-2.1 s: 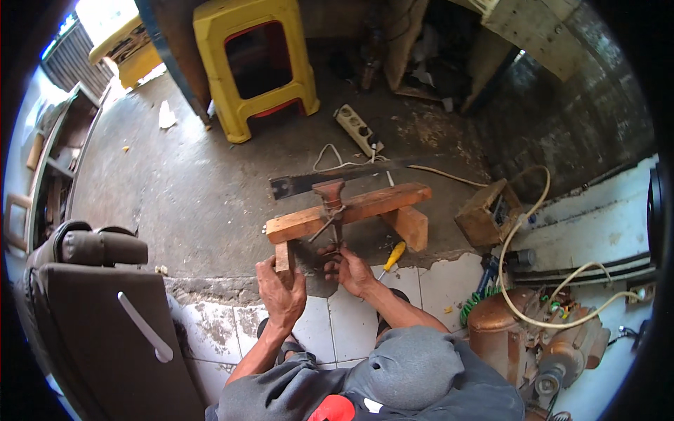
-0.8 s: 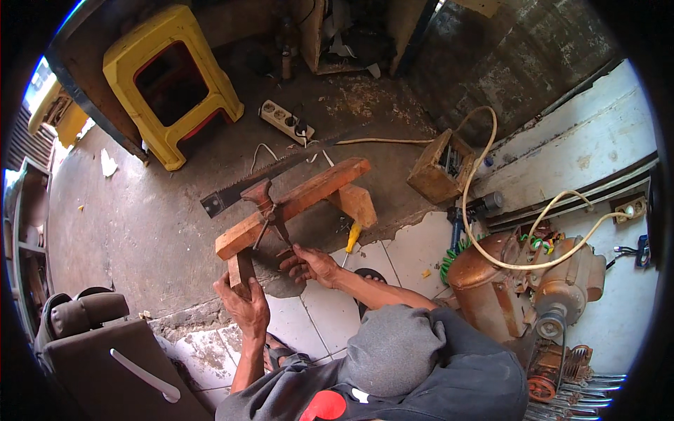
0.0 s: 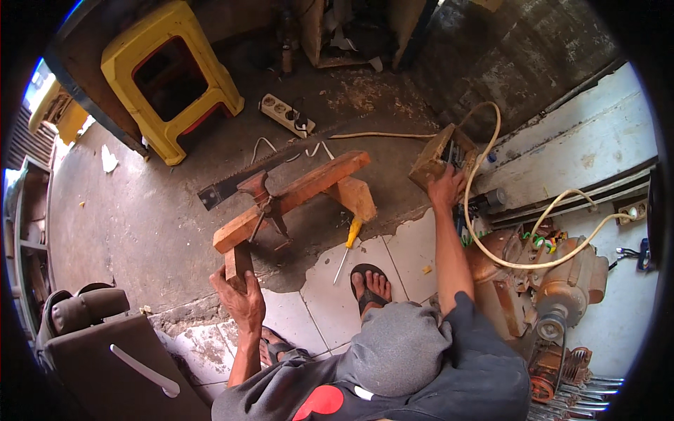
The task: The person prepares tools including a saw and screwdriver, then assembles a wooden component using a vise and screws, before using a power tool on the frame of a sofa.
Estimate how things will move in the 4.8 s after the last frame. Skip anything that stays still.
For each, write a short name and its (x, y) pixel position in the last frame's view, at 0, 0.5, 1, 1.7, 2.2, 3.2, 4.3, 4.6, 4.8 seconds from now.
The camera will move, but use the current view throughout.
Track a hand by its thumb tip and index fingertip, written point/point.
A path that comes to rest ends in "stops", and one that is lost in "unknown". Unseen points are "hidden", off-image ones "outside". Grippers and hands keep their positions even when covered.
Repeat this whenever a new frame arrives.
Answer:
wooden stand with vise and clamped saw blade: (290, 200) (290, 196) (276, 197) (268, 194) (270, 188) (280, 180) (289, 200) stops
wooden box of metal tools: (444, 160) (435, 184) (398, 257) (314, 266) (283, 261) (411, 209) (428, 151) stops
left hand: (247, 272)/(227, 267) (244, 266)/(226, 261) (244, 254)/(224, 249) (236, 237)/(216, 235) (232, 235)/(215, 234) (222, 233)/(209, 231) (245, 280)/(223, 272) (248, 284)/(226, 274) (244, 287)/(223, 278)
right hand: (436, 176)/(451, 166) (431, 191)/(445, 183) (426, 292)/(431, 274) (355, 294)/(340, 288) (336, 264)/(325, 265) (436, 239)/(433, 225) (471, 188)/(490, 206) (473, 192)/(492, 210) (470, 186)/(489, 202)

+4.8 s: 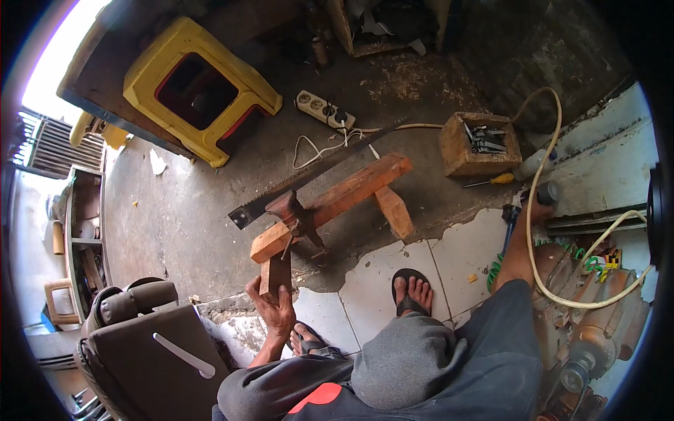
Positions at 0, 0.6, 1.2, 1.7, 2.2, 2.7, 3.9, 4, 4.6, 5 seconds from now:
wooden stand with vise and clamped saw blade: (329, 206) (324, 202) (325, 203) (326, 207) (328, 214) (342, 233) (341, 229) (340, 230) (340, 221) (326, 192)
spray can with gray cap: (543, 196) (469, 230) (332, 228) (332, 236) (315, 285) (314, 282) (298, 290) (298, 290) (309, 298) (458, 248)
left hand: (280, 288)/(260, 278) (275, 278)/(258, 268) (281, 274)/(262, 266) (287, 282)/(265, 274) (297, 288)/(273, 280) (319, 304)/(294, 296) (305, 298)/(291, 291) (303, 298)/(290, 292) (288, 286)/(280, 287) (258, 258)/(246, 257)
right hand: (527, 183)/(547, 202) (466, 219)/(478, 219) (338, 237)/(343, 207) (336, 249)/(347, 220) (342, 292)/(338, 264) (353, 287)/(340, 267) (371, 284)/(366, 270) (381, 281)/(378, 269) (334, 296)/(318, 280) (447, 256)/(457, 246)

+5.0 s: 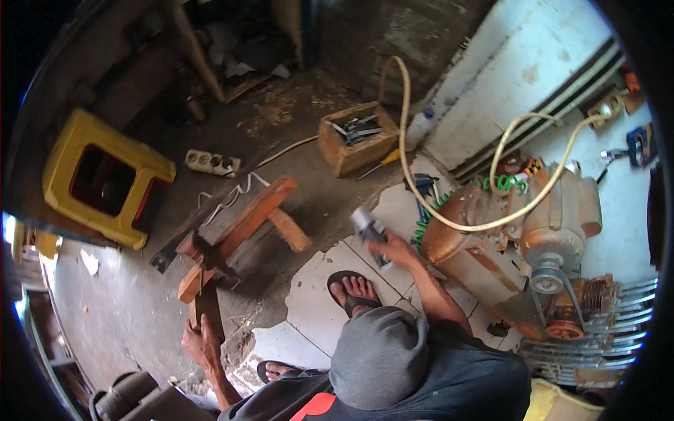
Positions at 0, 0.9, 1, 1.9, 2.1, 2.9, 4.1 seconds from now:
wooden stand with vise and clamped saw blade: (236, 236) (246, 267) (258, 265) (298, 271) (315, 276) hidden hidden
spray can with gray cap: (372, 236) (423, 156) (437, 161) hidden hidden hidden hidden
cardboard panel with yellow foam: (558, 405) (558, 405) (558, 405) (558, 405) (558, 405) (558, 405) outside
left hand: (202, 316)/(193, 320) (263, 341)/(244, 331) (260, 347)/(236, 335) (342, 380)/(344, 356) (349, 380)/(353, 357) (339, 341)/(345, 321) (431, 419)/(418, 416)
right hand: (367, 247)/(376, 234) (455, 178)/(474, 187) (403, 194)/(424, 194) (455, 411)/(464, 404) outside outside outside

